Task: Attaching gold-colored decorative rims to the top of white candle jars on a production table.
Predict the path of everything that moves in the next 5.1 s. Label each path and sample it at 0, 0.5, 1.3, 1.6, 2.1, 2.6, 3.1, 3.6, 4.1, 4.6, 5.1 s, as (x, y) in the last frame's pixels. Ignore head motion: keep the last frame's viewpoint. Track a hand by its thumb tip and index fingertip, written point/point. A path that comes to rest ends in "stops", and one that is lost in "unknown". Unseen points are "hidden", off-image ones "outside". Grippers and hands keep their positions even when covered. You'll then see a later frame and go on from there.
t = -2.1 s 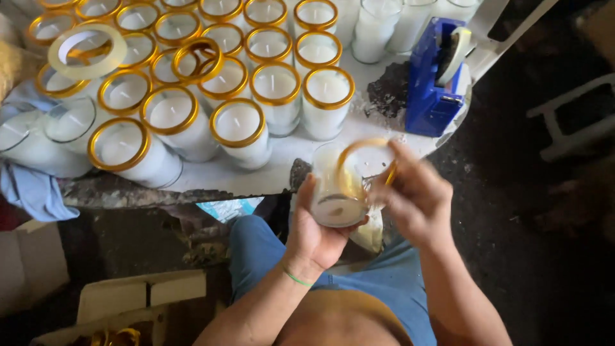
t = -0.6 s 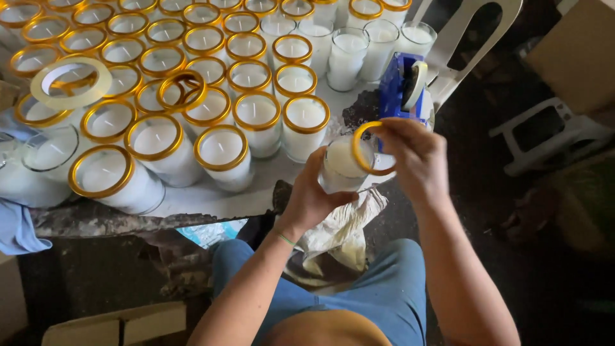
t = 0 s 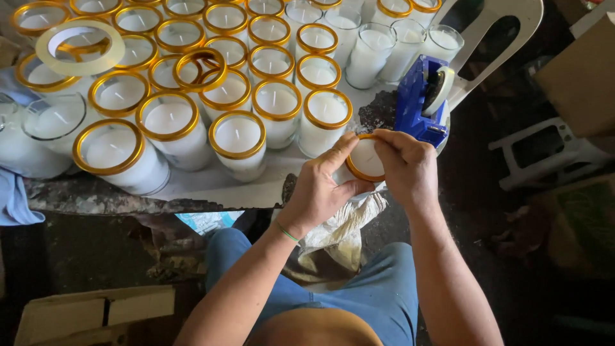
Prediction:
strip of clear tape: hidden hidden hidden hidden (437, 227) (422, 162) (417, 200) (403, 227) (407, 214) (411, 197) hidden
left hand: (378, 185)/(360, 135) (377, 182)/(359, 131) (379, 190)/(350, 125) (390, 226)/(398, 222) (429, 200)/(437, 189) (418, 218)/(413, 188) (408, 222)/(407, 203) (323, 172)/(328, 174) (334, 149)/(335, 139) (391, 180)/(354, 129) (363, 185)/(344, 127)
right hand: (379, 144)/(374, 132) (383, 177)/(390, 140) (388, 177)/(398, 134) (450, 111)/(452, 109) (426, 273)/(446, 267) (433, 146)/(434, 128) (422, 212)/(427, 191) (426, 247)/(444, 225) (425, 223)/(431, 206) (439, 196)/(449, 182) (398, 181)/(396, 159)

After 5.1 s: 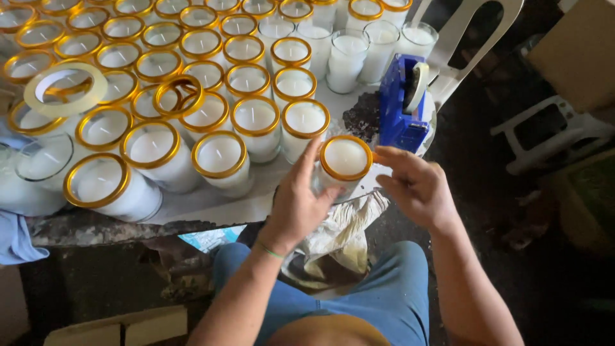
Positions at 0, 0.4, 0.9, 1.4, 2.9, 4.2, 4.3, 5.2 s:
white candle in glass jar: (341, 168) (336, 169) (335, 173) (329, 174) (336, 174) stops
gold rim: (346, 158) (339, 160) (338, 165) (332, 167) (338, 163) stops
strip of clear tape: hidden hidden hidden hidden hidden (409, 176) (403, 207) (354, 207)
left hand: (344, 187)/(317, 132) (359, 184)/(320, 130) (362, 202)/(327, 135) (349, 194)/(326, 138) (358, 221)/(326, 184) (379, 217)/(388, 192) (369, 212)/(378, 195) (277, 167)/(286, 170)
right hand: (378, 179)/(372, 157) (372, 216)/(369, 212) (358, 178)/(357, 170) (383, 167)/(394, 170) (427, 112)/(428, 107) (412, 159)/(423, 129) (413, 182)/(426, 148) (412, 231)/(417, 210)

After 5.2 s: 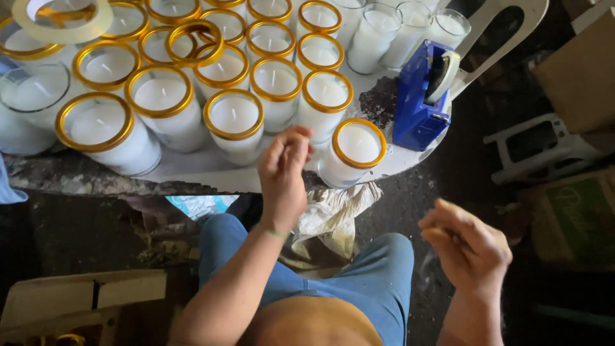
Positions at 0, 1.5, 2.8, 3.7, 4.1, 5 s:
white candle in glass jar: (352, 155) (352, 155) (355, 155) (341, 161) (337, 174) (294, 137)
gold rim: (358, 143) (358, 143) (361, 146) (345, 154) (340, 167) (297, 126)
strip of clear tape: (375, 192) (369, 207) (401, 191) hidden hidden hidden
left hand: (301, 140)/(310, 144) (318, 169)/(321, 171) (370, 180)/(344, 121) (358, 185)/(339, 120) (335, 207)/(353, 122) (292, 169)/(267, 166)
right hand: (429, 225)/(438, 205) (409, 237)/(420, 217) (439, 199)/(434, 206) (393, 189)/(394, 187) (360, 191)/(358, 119) (308, 159)/(319, 134)

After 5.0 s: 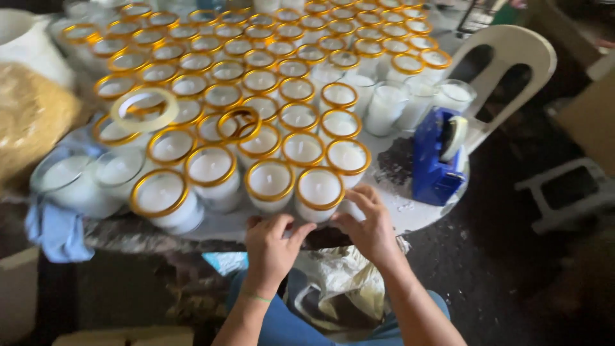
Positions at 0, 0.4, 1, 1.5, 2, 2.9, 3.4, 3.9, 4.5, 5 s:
white candle in glass jar: (318, 197) (318, 186) stops
gold rim: (320, 187) (318, 176) stops
white candle in glass jar: (358, 94) (358, 94) (358, 94) (381, 107) (424, 63) (384, 204) stops
gold rim: (238, 125) (238, 125) (238, 125) (238, 125) (238, 125) (349, 197) (364, 259) (368, 266) (386, 257) (439, 263)
gold rim: (238, 123) (238, 123) (238, 123) (238, 123) (238, 123) (342, 195) (356, 258) (360, 264) (282, 147) (280, 148)
left hand: (316, 227)/(294, 224) (314, 213)/(295, 224) (309, 216)/(295, 220) (296, 207)/(290, 219) (297, 213)/(289, 223) (336, 225)/(344, 216) (373, 289)/(363, 238) (373, 293)/(371, 253) (315, 165)/(297, 110) (396, 229)/(378, 184)
right hand: (331, 216)/(341, 194) (330, 204)/(337, 180) (377, 95)/(385, 81) (371, 79)/(366, 80) (451, 60)/(457, 51) (396, 235)/(381, 214) (370, 280)/(359, 266) (372, 285)/(366, 281) (388, 288)/(380, 275) (435, 291)/(432, 279)

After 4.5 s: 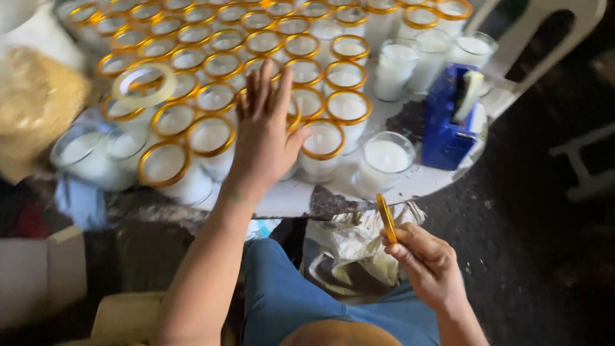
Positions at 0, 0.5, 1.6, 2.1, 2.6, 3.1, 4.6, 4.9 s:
white candle in glass jar: (383, 164) (387, 163) (361, 223) (355, 217) (357, 216) (365, 219) (356, 227) (356, 232)
gold rim: (386, 219) (445, 224) (380, 204) (395, 170) (409, 153) (369, 204) (373, 197) (377, 192)
left hand: (312, 129)/(289, 70) (399, 192)/(379, 146) (335, 210)/(350, 215) (335, 208)/(342, 219) (333, 206)/(342, 217) (336, 217)/(346, 222) (332, 214)/(354, 218) (335, 213)/(362, 215)
right hand: (388, 249)/(381, 236) (438, 252)/(435, 241) (379, 225)/(383, 231) (435, 185)/(418, 181) (407, 175)/(401, 178) (388, 222)/(389, 233) (385, 220)/(369, 226) (382, 217)/(371, 221)

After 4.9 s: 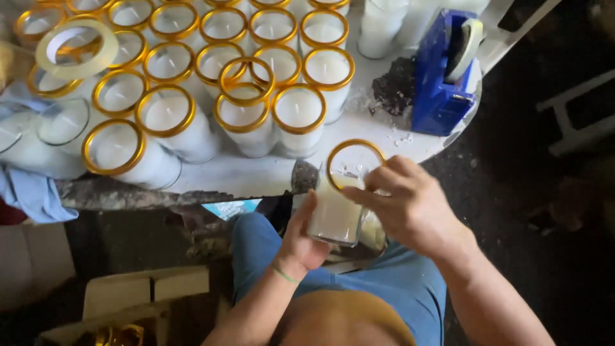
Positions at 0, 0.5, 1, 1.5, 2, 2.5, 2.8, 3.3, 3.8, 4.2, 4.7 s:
white candle in glass jar: (337, 207) (332, 193) (335, 188) (353, 180) (366, 206) (365, 215) (366, 211) (361, 210) (360, 161) (366, 144) (359, 144)
gold rim: (357, 166) (402, 135) (363, 200) (436, 127) (437, 148) (408, 176) (432, 166) (410, 187) (445, 157) (416, 117) (369, 133)
left hand: (314, 188)/(343, 188) (307, 177)/(338, 177) (338, 192)/(339, 173) (323, 151)/(355, 155) (382, 227)/(358, 179) (382, 244)/(361, 187) (385, 238)/(360, 188) (382, 235)/(351, 193) (376, 186)/(344, 129) (390, 170)/(348, 104) (383, 166)/(358, 103)
right hand: (363, 192)/(352, 197) (393, 155)/(386, 157) (367, 232)/(348, 227) (421, 156)/(410, 146) (412, 167)/(418, 181) (386, 210)/(378, 198) (391, 200)/(391, 190) (391, 197)/(387, 206) (429, 181)/(428, 172) (407, 152)/(404, 136) (373, 163)/(367, 149)

